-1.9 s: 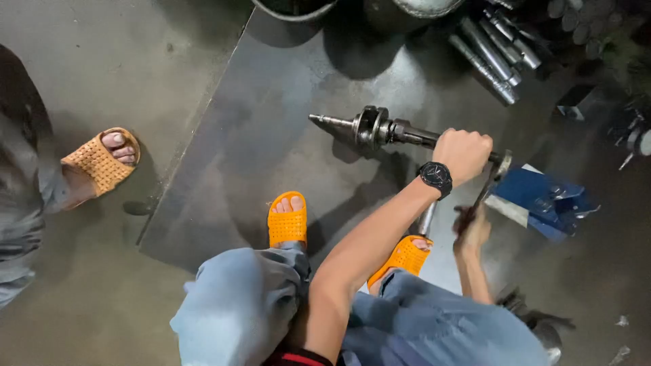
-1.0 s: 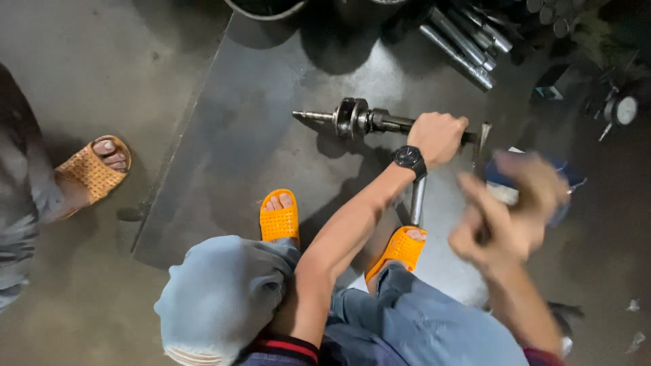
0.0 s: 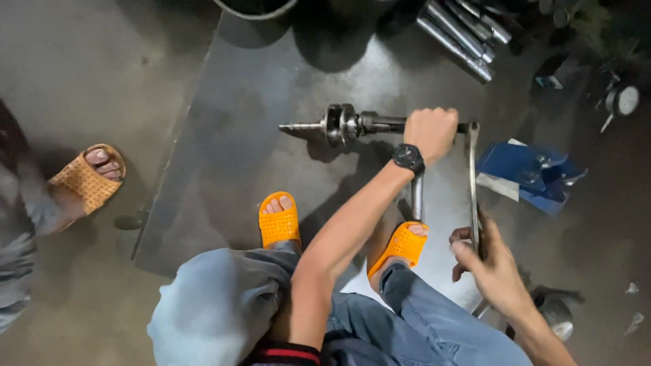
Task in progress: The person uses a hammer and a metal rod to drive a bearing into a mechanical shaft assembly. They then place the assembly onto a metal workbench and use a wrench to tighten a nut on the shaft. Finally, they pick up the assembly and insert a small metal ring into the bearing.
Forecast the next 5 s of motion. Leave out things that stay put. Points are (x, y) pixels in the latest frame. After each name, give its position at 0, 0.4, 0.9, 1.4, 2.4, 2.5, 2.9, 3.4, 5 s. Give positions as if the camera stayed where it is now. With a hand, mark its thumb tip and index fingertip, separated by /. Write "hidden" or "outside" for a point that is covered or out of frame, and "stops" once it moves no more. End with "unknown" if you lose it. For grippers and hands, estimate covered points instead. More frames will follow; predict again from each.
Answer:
adjustable wrench: (473, 188) (469, 180) (473, 94) (461, 141) (475, 68) (477, 98) (484, 186) (445, 172) (451, 175)
metal puller tool with side handle: (401, 125) (394, 128) (387, 140) (389, 138) (391, 123) (392, 124) (391, 124) (389, 120) (402, 126)
left hand: (445, 128)/(448, 123) (440, 125)/(441, 126) (433, 152)/(435, 146) (434, 142)/(438, 140) (434, 121)/(436, 123) (433, 124)/(437, 123) (428, 124)/(433, 127) (433, 124)/(435, 113) (342, 132)/(326, 129)
right hand: (454, 242)/(468, 216) (459, 222)/(473, 215) outside/(471, 2) (480, 105)/(468, 120) outside/(491, 3) unknown

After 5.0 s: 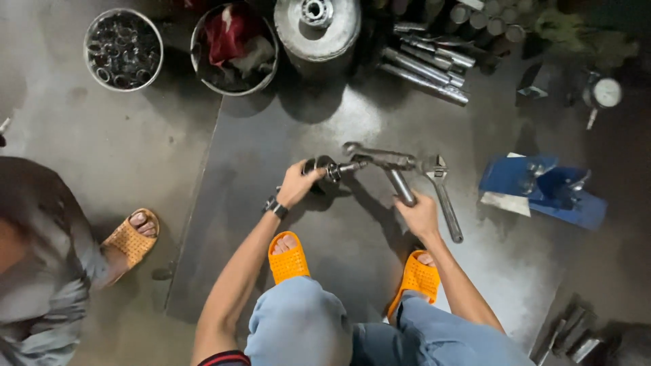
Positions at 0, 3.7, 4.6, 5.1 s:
crankshaft assembly with bearing and connecting rod: (322, 172) hidden (290, 197) (274, 195)
metal puller tool with side handle: (387, 160) (527, 326) hidden hidden
small dark threaded collar: hidden hidden (318, 182) (297, 188)
right hand: (397, 200)/(407, 206) (523, 344)/(533, 344) (326, 198)/(303, 164) (307, 198)/(310, 182)

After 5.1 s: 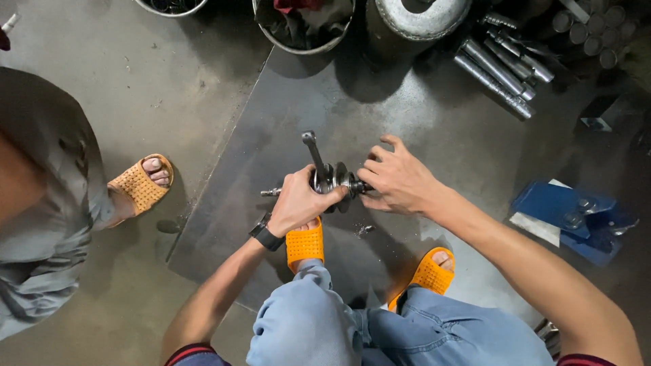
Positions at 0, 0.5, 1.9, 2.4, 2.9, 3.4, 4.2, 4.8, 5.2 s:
crankshaft assembly with bearing and connecting rod: (334, 187) (342, 193) (288, 182) (232, 253) outside hidden hidden hidden hidden
small dark threaded collar: (365, 187) (388, 198) (430, 177) (404, 138) stops
left hand: (348, 191)/(325, 189) (359, 203)/(335, 197) (293, 183)/(278, 183) (226, 245)/(225, 256) outside unknown
right hand: (363, 195)/(372, 180) (375, 209)/(388, 207) (422, 186)/(422, 169) (479, 225)/(484, 216) outside unknown

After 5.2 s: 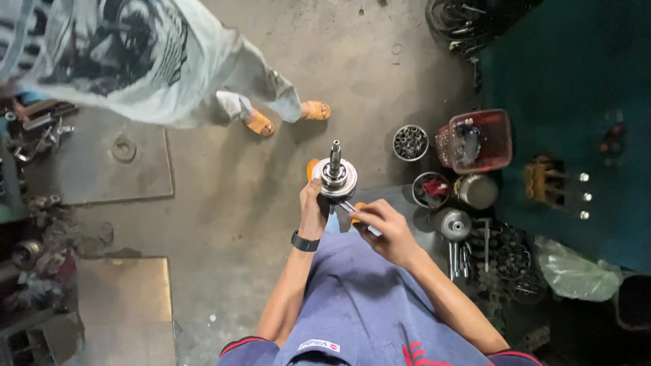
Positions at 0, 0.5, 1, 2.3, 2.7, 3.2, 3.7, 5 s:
crankshaft assembly with bearing and connecting rod: (335, 178) outside outside outside outside outside outside hidden
left hand: (318, 179)/(329, 174) outside/(351, 15) outside outside outside outside outside unknown
right hand: (355, 224)/(351, 214) outside outside (633, 113)/(606, 115) (642, 131)/(619, 127) (571, 155)/(561, 167) (555, 183)/(549, 191) (610, 219)/(583, 234)

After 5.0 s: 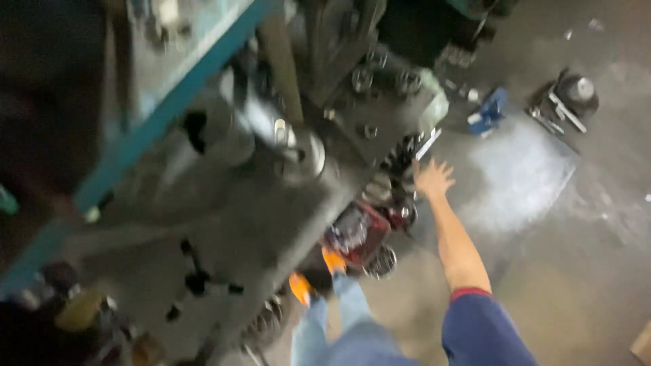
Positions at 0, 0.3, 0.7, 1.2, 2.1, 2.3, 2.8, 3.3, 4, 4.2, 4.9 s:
crankshaft assembly with bearing and connecting rod: hidden hidden hidden (197, 363) (187, 280) (194, 269) (195, 271) (194, 274) (192, 275) (193, 273) (200, 271)
right hand: (417, 161)/(435, 160) (430, 168)/(449, 167) (418, 166)/(436, 163) (349, 199)/(354, 202) (347, 198)/(359, 195) (347, 197)/(359, 194) (348, 198)/(364, 194) (348, 195)/(370, 193) (348, 197)/(366, 195) (345, 197)/(364, 194) (334, 209)/(352, 205)

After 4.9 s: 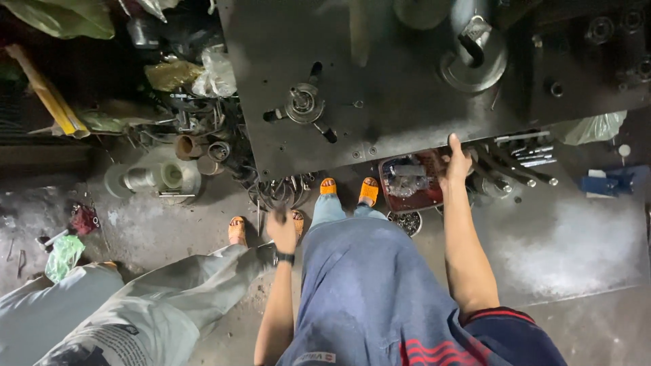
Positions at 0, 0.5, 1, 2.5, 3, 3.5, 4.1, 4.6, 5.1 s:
left hand: (290, 210)/(283, 207) (293, 254)/(291, 254) (293, 245)/(292, 247) stops

